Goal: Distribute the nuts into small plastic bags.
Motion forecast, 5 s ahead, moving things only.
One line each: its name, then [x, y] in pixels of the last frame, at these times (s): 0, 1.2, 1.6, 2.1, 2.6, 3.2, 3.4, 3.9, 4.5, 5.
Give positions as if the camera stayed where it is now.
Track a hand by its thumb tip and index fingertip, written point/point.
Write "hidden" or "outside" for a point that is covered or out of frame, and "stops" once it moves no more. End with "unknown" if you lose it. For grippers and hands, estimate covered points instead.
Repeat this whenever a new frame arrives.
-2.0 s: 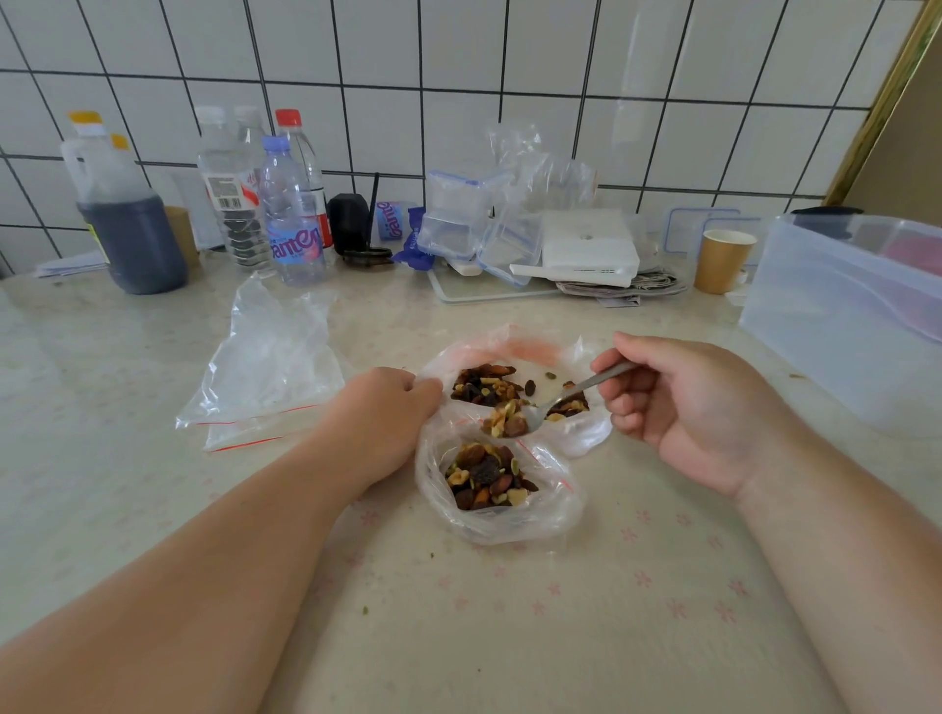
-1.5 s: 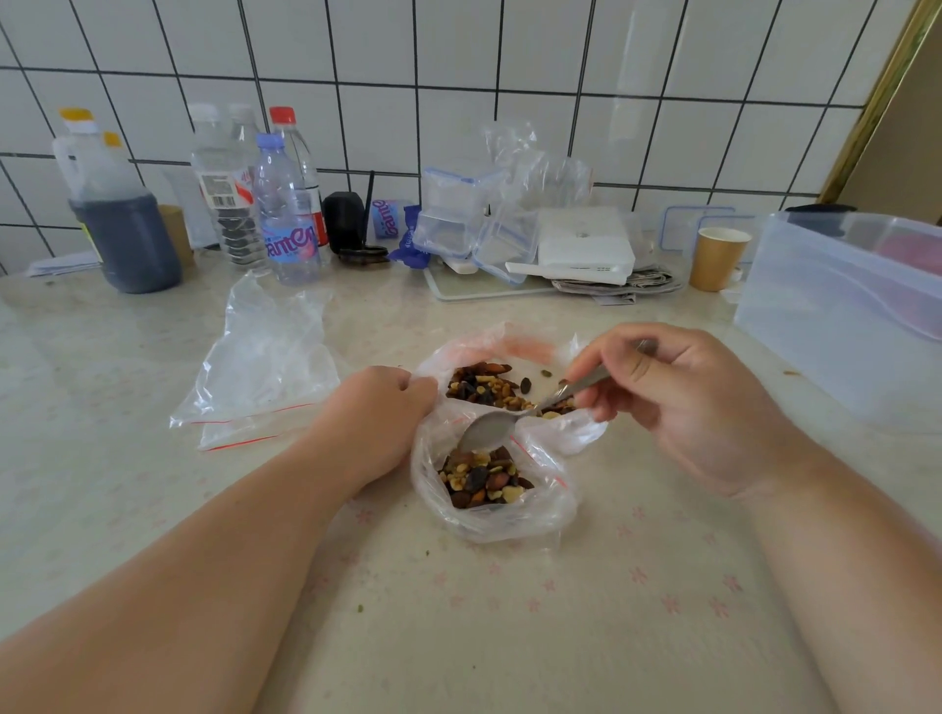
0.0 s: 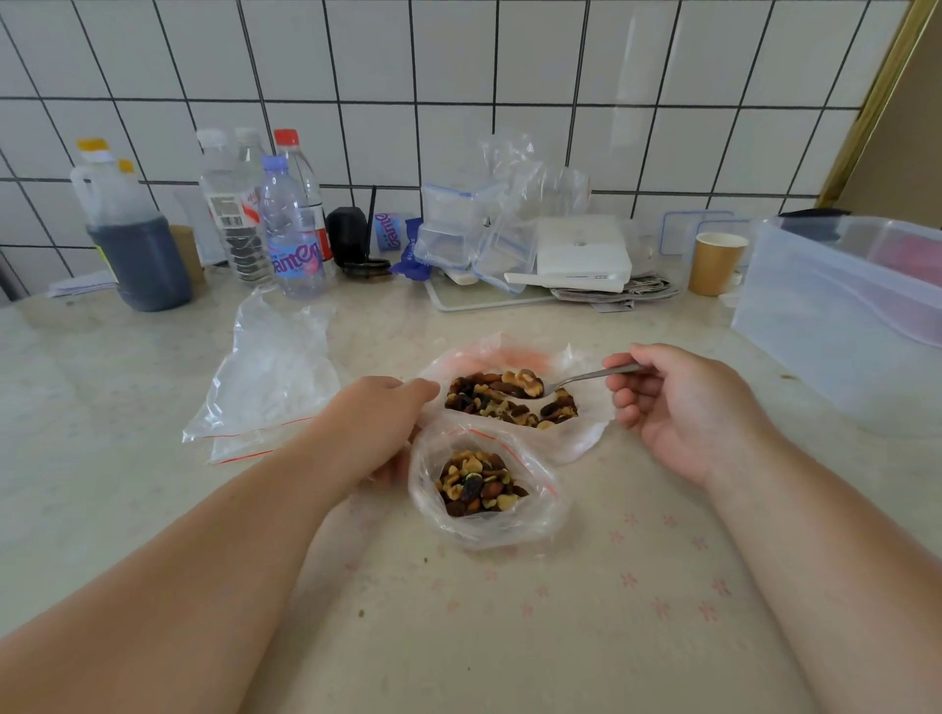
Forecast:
metal spoon: [577, 378] [572, 369] [564, 382] [564, 377] [550, 392] [547, 388] [566, 362] [562, 374] [567, 384] [546, 394]
left hand: [431, 381]/[428, 420] [438, 345]/[420, 393] [430, 356]/[417, 390] [434, 350]/[425, 398] [438, 353]/[428, 402] [437, 364]/[421, 395] [425, 338]/[397, 346] [456, 401]/[417, 466] [446, 402]/[411, 454] [441, 405]/[424, 463]
right hand: [625, 350]/[603, 367] [602, 340]/[580, 357] [593, 359]/[571, 374] [610, 354]/[588, 365] [595, 342]/[577, 368] [599, 339]/[570, 363] [616, 322]/[587, 341] [594, 357]/[569, 367] [606, 367]/[582, 374] [590, 343]/[570, 369]

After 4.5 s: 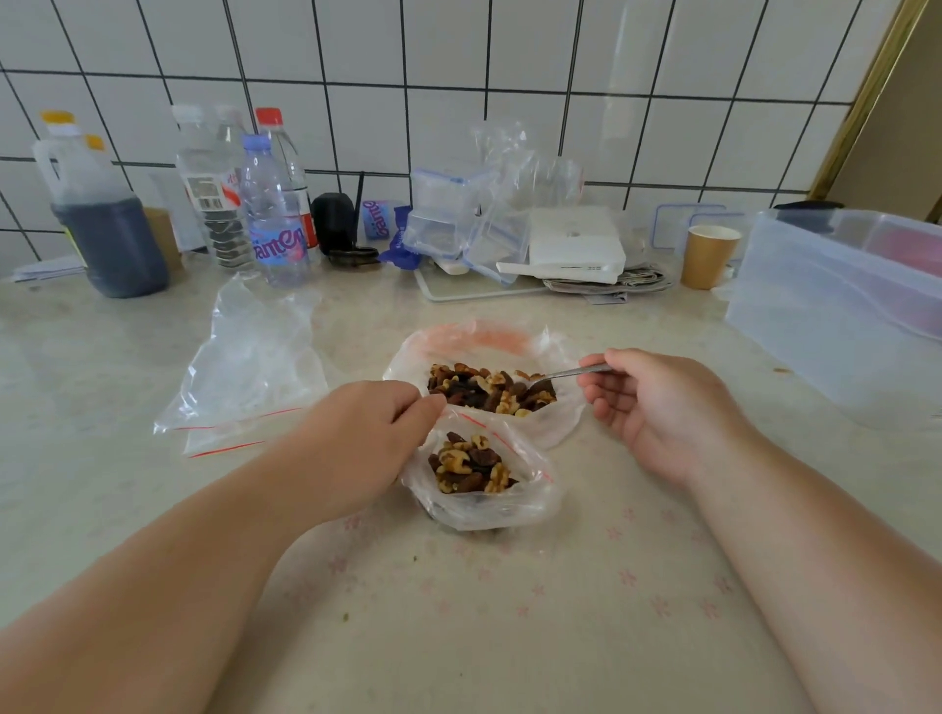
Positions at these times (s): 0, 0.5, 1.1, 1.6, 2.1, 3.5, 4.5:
metal spoon: [562, 374] [544, 383] [532, 390] [542, 390] [535, 399] stops
left hand: [437, 393]/[399, 447] [431, 396]/[413, 456] [432, 391]/[419, 450] [433, 391]/[422, 452] [436, 393]/[426, 452] [393, 425]/[386, 417] [407, 432]/[418, 435]
right hand: [602, 358]/[578, 364] [588, 330]/[568, 357] [598, 345]/[561, 360] [570, 400]/[555, 390] [558, 392]/[559, 387] [553, 452]/[545, 460] [568, 434]/[542, 437]

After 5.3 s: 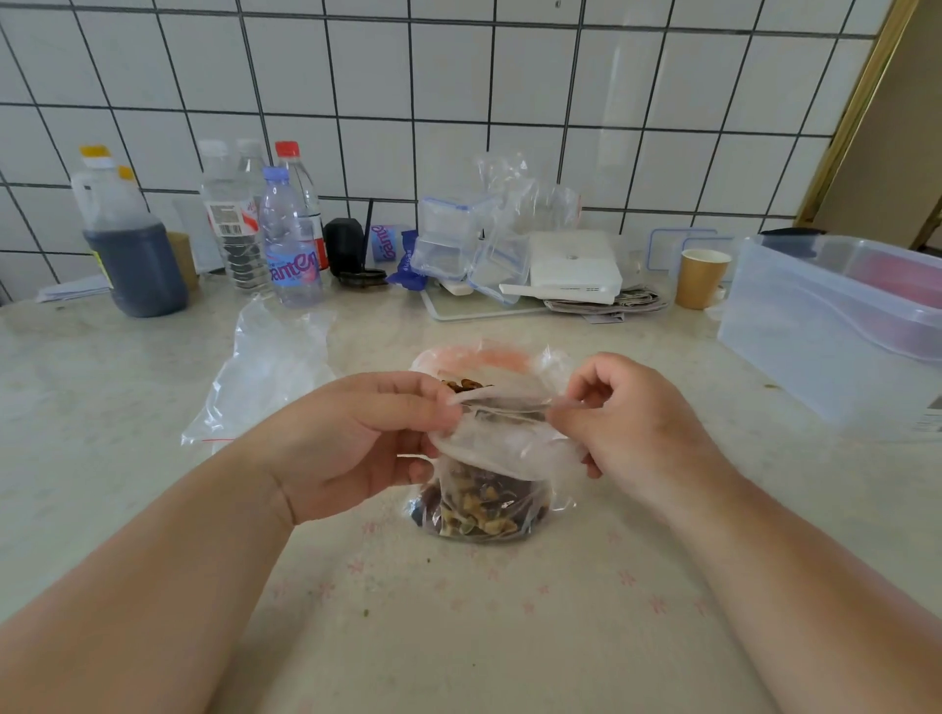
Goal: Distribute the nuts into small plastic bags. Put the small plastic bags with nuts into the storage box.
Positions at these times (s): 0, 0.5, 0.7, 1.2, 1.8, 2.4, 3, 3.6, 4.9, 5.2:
small clear zip bag with red seal: [490, 464] [488, 451] [492, 446] [488, 460] [497, 449] [514, 405] [610, 380] [714, 308] [632, 311] [632, 311]
left hand: [462, 426]/[458, 424] [438, 385]/[417, 422] [443, 381]/[459, 390] [415, 418]/[405, 419] [447, 386]/[440, 393] [445, 272]/[458, 284] [521, 250]/[534, 269] [625, 213]/[649, 225] [278, 361]/[288, 343] [269, 442]/[283, 407]
right hand: [551, 404]/[567, 404] [557, 387]/[556, 400] [548, 389]/[556, 387] [541, 428]/[571, 434] [611, 402]/[587, 394] [632, 287]/[612, 285] [724, 235]/[716, 225] [840, 185]/[820, 178] [441, 359]/[426, 353] [362, 407]/[343, 392]

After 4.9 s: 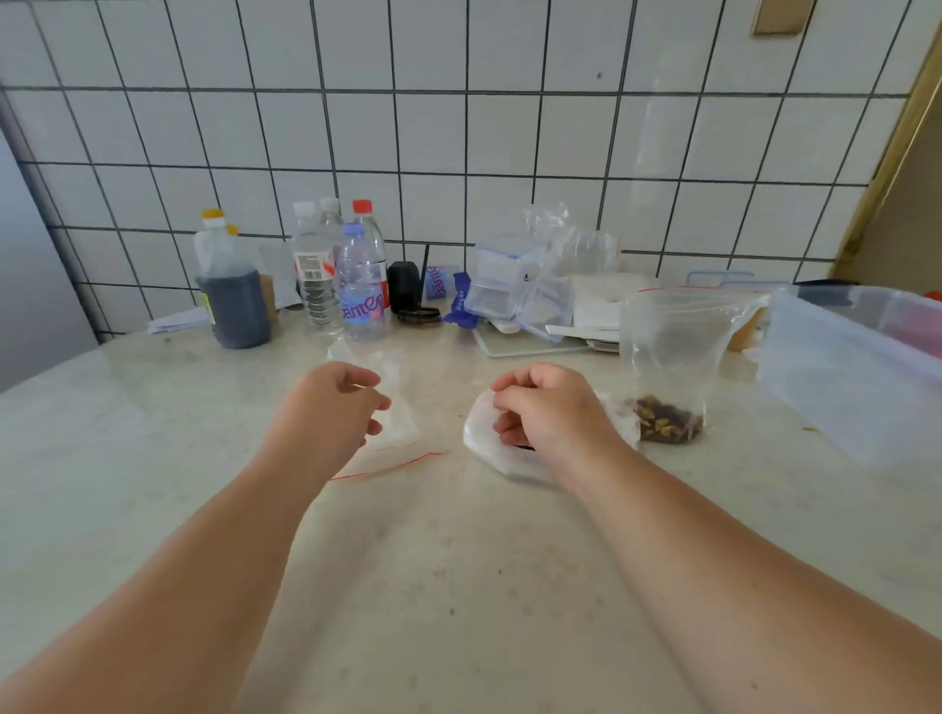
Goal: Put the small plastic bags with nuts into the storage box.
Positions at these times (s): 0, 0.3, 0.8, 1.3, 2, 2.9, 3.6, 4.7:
small clear zip bag with red seal: [377, 395] [377, 395] [350, 394] [442, 407] [566, 412] [568, 428] stops
left hand: [368, 396]/[377, 382] [353, 464]/[363, 433] [366, 431]/[376, 432] [390, 417]/[401, 407] [506, 428]/[517, 430] [520, 403]/[536, 417] [555, 453]/[527, 461] [511, 403]/[537, 413]
right hand: [506, 399]/[494, 394] [436, 437]/[419, 423] [408, 418]/[398, 413] [505, 403]/[511, 402] [616, 439]/[612, 427] [622, 428]/[645, 448] [595, 427]/[623, 447] [605, 436]/[603, 433]

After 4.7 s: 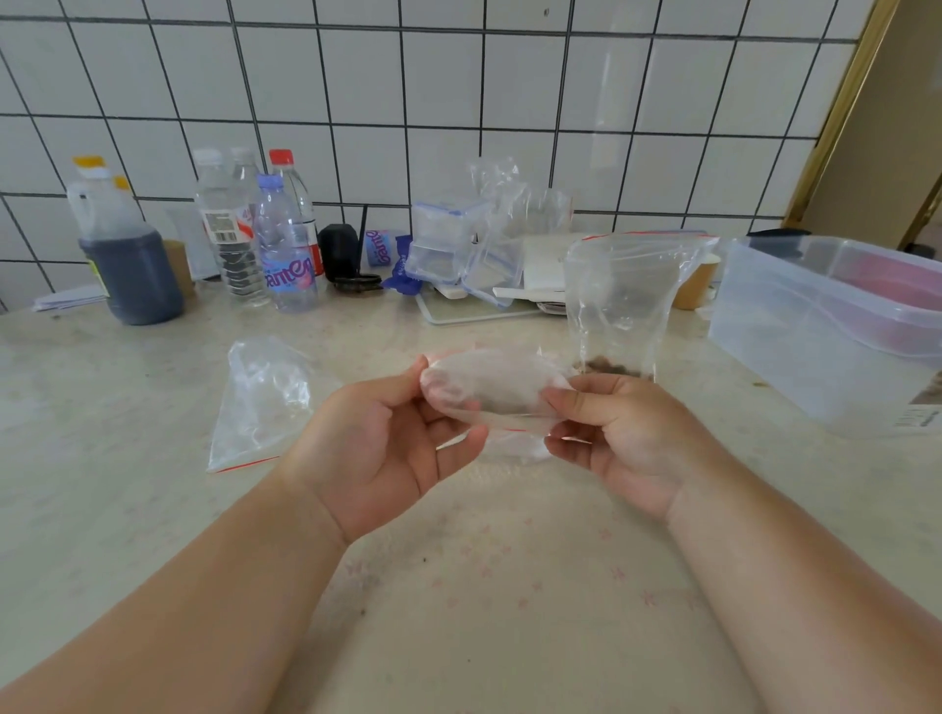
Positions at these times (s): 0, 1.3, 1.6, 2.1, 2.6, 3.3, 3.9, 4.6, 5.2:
small clear zip bag with red seal: [493, 387] [511, 381] [499, 378] [497, 400] [494, 385] [494, 387] [505, 428] [480, 483] [466, 479]
left hand: [434, 364]/[461, 373] [466, 376]/[466, 373] [440, 377]/[427, 384] [481, 403]/[469, 401] [450, 399]/[435, 382] [434, 365]/[445, 376] [465, 460]/[471, 427] [439, 448]/[440, 459] [432, 438]/[395, 467]
right hand: [541, 397]/[542, 395] [553, 386]/[565, 378] [561, 386]/[566, 380] [525, 399]/[552, 423] [541, 394]/[567, 397] [564, 382]/[580, 399] [557, 414]/[555, 411] [523, 474]/[500, 436] [577, 390]/[575, 399]

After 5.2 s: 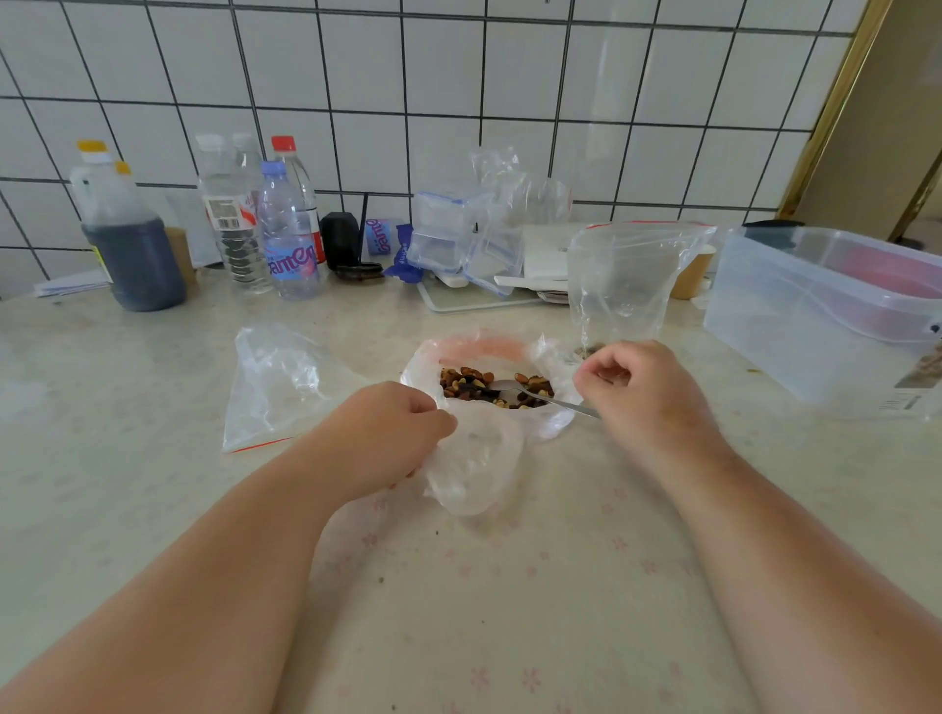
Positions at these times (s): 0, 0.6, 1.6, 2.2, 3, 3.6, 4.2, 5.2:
metal spoon: [552, 400] [515, 369] [555, 359] [551, 366] [538, 371] [545, 372] [545, 363] [551, 357]
left hand: [441, 420]/[407, 446] [449, 433]/[413, 455] [448, 421]/[435, 453] [450, 417]/[432, 448] [446, 418]/[428, 445] [442, 424]/[416, 444] [445, 421]/[422, 439] [440, 418]/[436, 452]
right hand: [580, 374]/[579, 382] [563, 364]/[559, 375] [581, 339]/[559, 352] [570, 350]/[553, 367] [567, 336]/[552, 360] [565, 343]/[546, 373] [578, 353]/[553, 362] [595, 345]/[575, 353]

